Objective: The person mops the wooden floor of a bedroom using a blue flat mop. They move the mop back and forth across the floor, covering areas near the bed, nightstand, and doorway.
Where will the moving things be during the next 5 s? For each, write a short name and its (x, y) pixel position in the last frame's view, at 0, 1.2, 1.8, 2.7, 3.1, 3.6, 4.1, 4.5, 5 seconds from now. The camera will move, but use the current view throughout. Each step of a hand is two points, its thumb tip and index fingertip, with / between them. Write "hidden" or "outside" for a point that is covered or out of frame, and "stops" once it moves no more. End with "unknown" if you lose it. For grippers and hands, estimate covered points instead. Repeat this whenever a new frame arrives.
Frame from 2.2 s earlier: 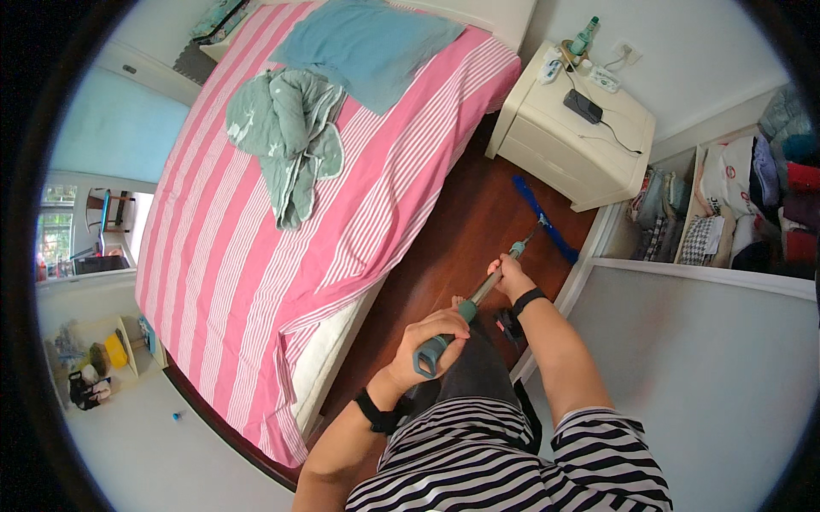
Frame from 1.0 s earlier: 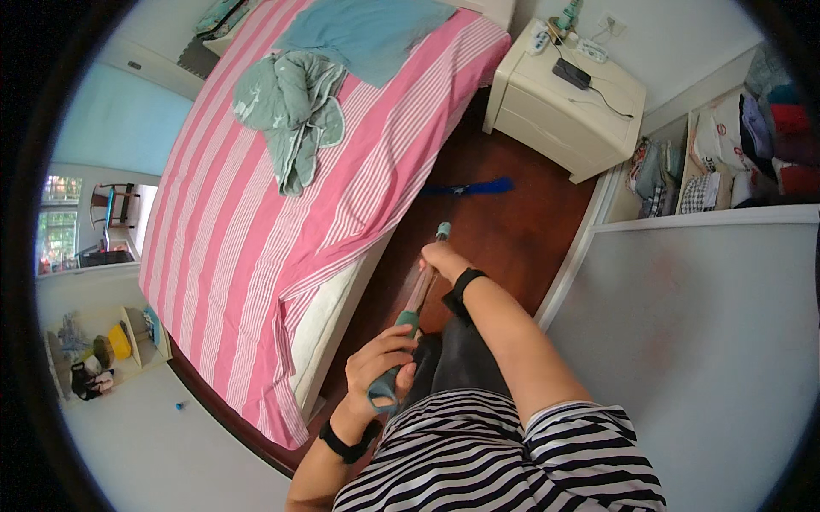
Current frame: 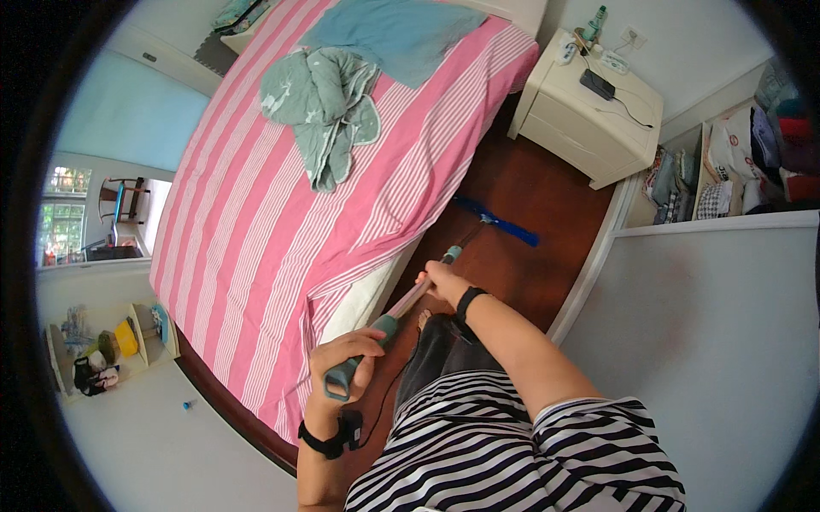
blue flat mop with teal handle: (452, 255) (550, 268) (450, 271) (531, 288) (452, 313) (386, 337) (482, 333) (493, 333) (390, 353)
left hand: (372, 353)/(376, 350) (500, 332)/(510, 328) (400, 394)/(399, 392) (463, 366)/(472, 358) (371, 413)/(377, 412) (312, 449)/(316, 442) (396, 435)/(398, 428) (414, 422)/(421, 418) (317, 449)/(320, 445)
right hand: (425, 266)/(422, 267) (504, 263)/(507, 264) (409, 285)/(407, 286) (492, 284)/(494, 287) (440, 309)/(438, 312) (371, 341)/(375, 337) (446, 324)/(439, 325) (472, 312)/(470, 316) (384, 341)/(384, 338)

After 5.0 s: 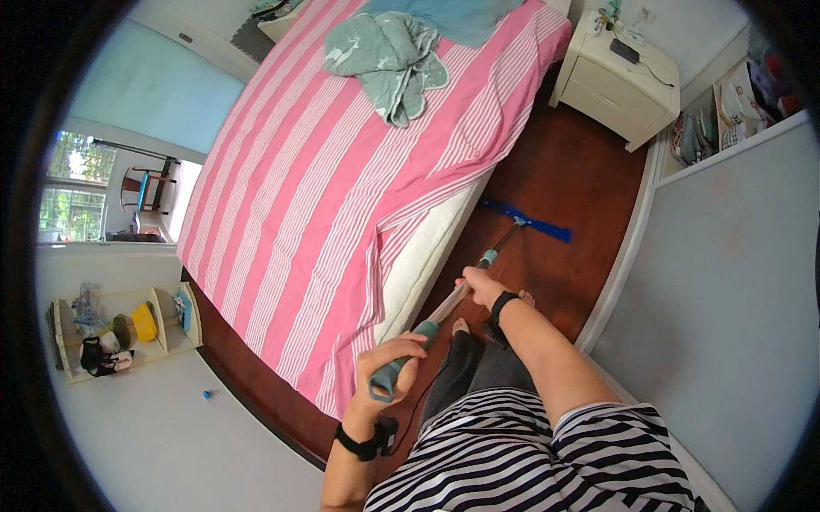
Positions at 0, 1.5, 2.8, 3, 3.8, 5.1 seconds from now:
blue flat mop with teal handle: (488, 257) (571, 282) (550, 277) (584, 275) (437, 358) (550, 366)
left hand: (414, 360)/(420, 354) (528, 378)/(540, 374) (479, 374)/(481, 366) (542, 353)/(545, 347) (360, 461)/(363, 460) (489, 467)/(496, 467)
right hand: (463, 271)/(460, 272) (527, 280)/(524, 282) (500, 283)/(495, 284) (540, 274)/(540, 276) (416, 345)/(413, 344) (515, 345)/(516, 350)

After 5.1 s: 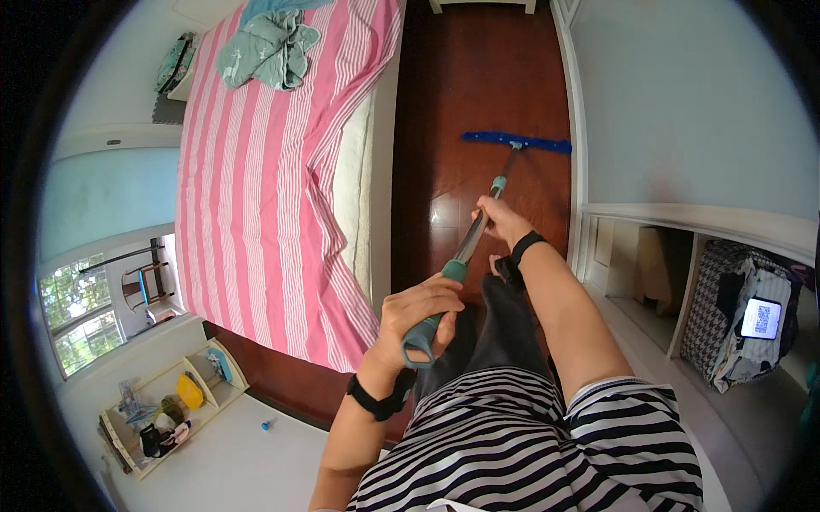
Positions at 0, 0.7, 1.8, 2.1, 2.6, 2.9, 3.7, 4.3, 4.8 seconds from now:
blue flat mop with teal handle: (498, 184) (455, 282) (520, 215) (470, 268) (500, 188) (557, 128) (542, 176) (543, 154) (488, 292)
left hand: (451, 311)/(457, 307) (355, 406)/(361, 404) (456, 337)/(457, 338) (365, 371)/(367, 365) (408, 324)/(404, 317) (561, 215)/(533, 226) (577, 220)/(529, 253) (561, 252)/(545, 271) (442, 437)/(425, 441)
right hand: (477, 202)/(481, 207) (427, 273)/(426, 278) (463, 217)/(460, 217) (420, 267)/(416, 266) (433, 202)/(429, 211) (500, 149)/(496, 156) (462, 203)/(460, 209) (497, 186)/(499, 192) (462, 291)/(460, 293)

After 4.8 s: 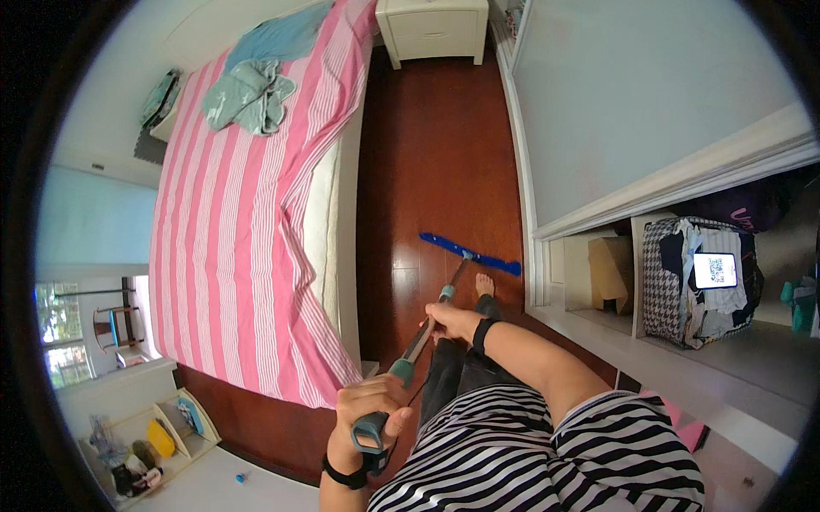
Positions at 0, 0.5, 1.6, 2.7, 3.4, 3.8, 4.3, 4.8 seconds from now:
blue flat mop with teal handle: (446, 293) (433, 323) (362, 340) (370, 382) (356, 407) (384, 425) (398, 407) (401, 371)
left hand: (413, 405)/(397, 415) (392, 451)/(382, 447) (367, 458)/(370, 461) (400, 498)/(390, 499) (389, 508)/(385, 506) outside outside (403, 480)/(404, 476)
right hand: (424, 310)/(423, 313) (418, 327)/(420, 327) (378, 350)/(380, 350) (388, 365)/(389, 366) (385, 402)/(385, 402) (406, 425)/(409, 421) (404, 410)/(405, 407) (410, 350)/(411, 355)

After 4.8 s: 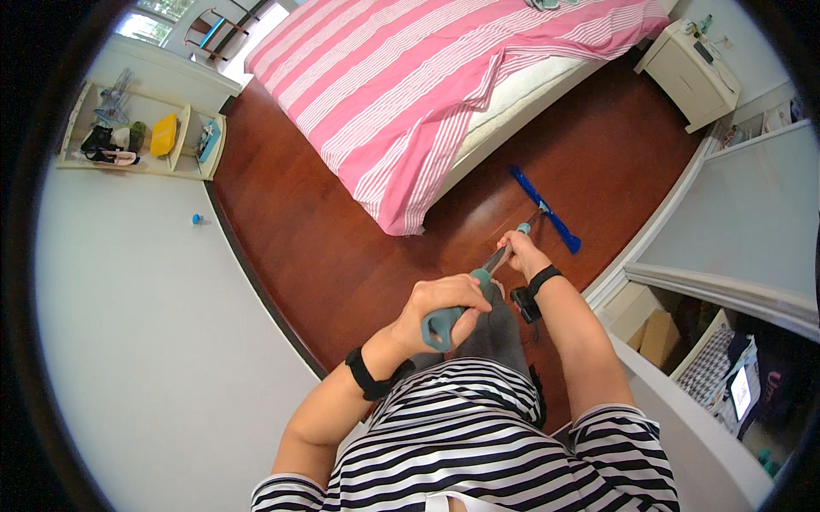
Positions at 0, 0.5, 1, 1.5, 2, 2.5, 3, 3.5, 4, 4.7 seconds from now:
blue flat mop with teal handle: (523, 229) (401, 310) (403, 326) (558, 279) (556, 286) (468, 342) (415, 386) (524, 372) (510, 342) (361, 366)
left hand: (472, 313)/(484, 308) (302, 379)/(306, 379) (287, 407)/(289, 403) (479, 379)/(480, 376) (484, 392)/(491, 392) (378, 439)/(383, 441) (339, 475)/(350, 475) (435, 462)/(453, 460) (439, 433)/(443, 432) (273, 425)/(271, 415)
right hand: (503, 234)/(501, 238) (399, 304)/(397, 304) (391, 307)/(395, 305) (523, 265)/(522, 267) (525, 278)/(527, 279) (453, 319)/(448, 326) (414, 345)/(412, 350) (515, 333)/(507, 339) (500, 318)/(495, 320) (356, 353)/(358, 354)

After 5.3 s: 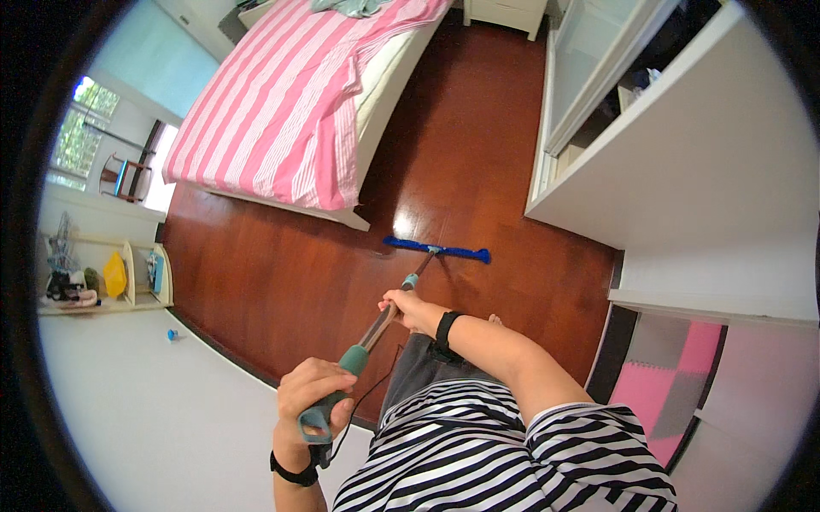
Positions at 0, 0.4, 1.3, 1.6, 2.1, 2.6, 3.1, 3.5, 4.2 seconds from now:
blue flat mop with teal handle: (410, 280) (516, 246) (600, 260) (610, 267) (583, 312) (614, 310) (633, 292) (601, 290) (486, 297)
left hand: (353, 396)/(349, 383) (509, 343)/(506, 339) (583, 343)/(585, 340) (594, 343)/(597, 339) (565, 360)/(575, 355) (601, 356)/(612, 344) (637, 320)/(645, 317) (589, 323)/(591, 320) (468, 374)/(467, 368)
right hand: (384, 294)/(385, 298) (472, 258)/(472, 264) (557, 271)/(557, 275) (572, 275)/(569, 280) (539, 303)/(537, 306) (568, 297)/(571, 305) (595, 287)/(588, 288) (556, 288)/(552, 290) (436, 297)/(432, 302)

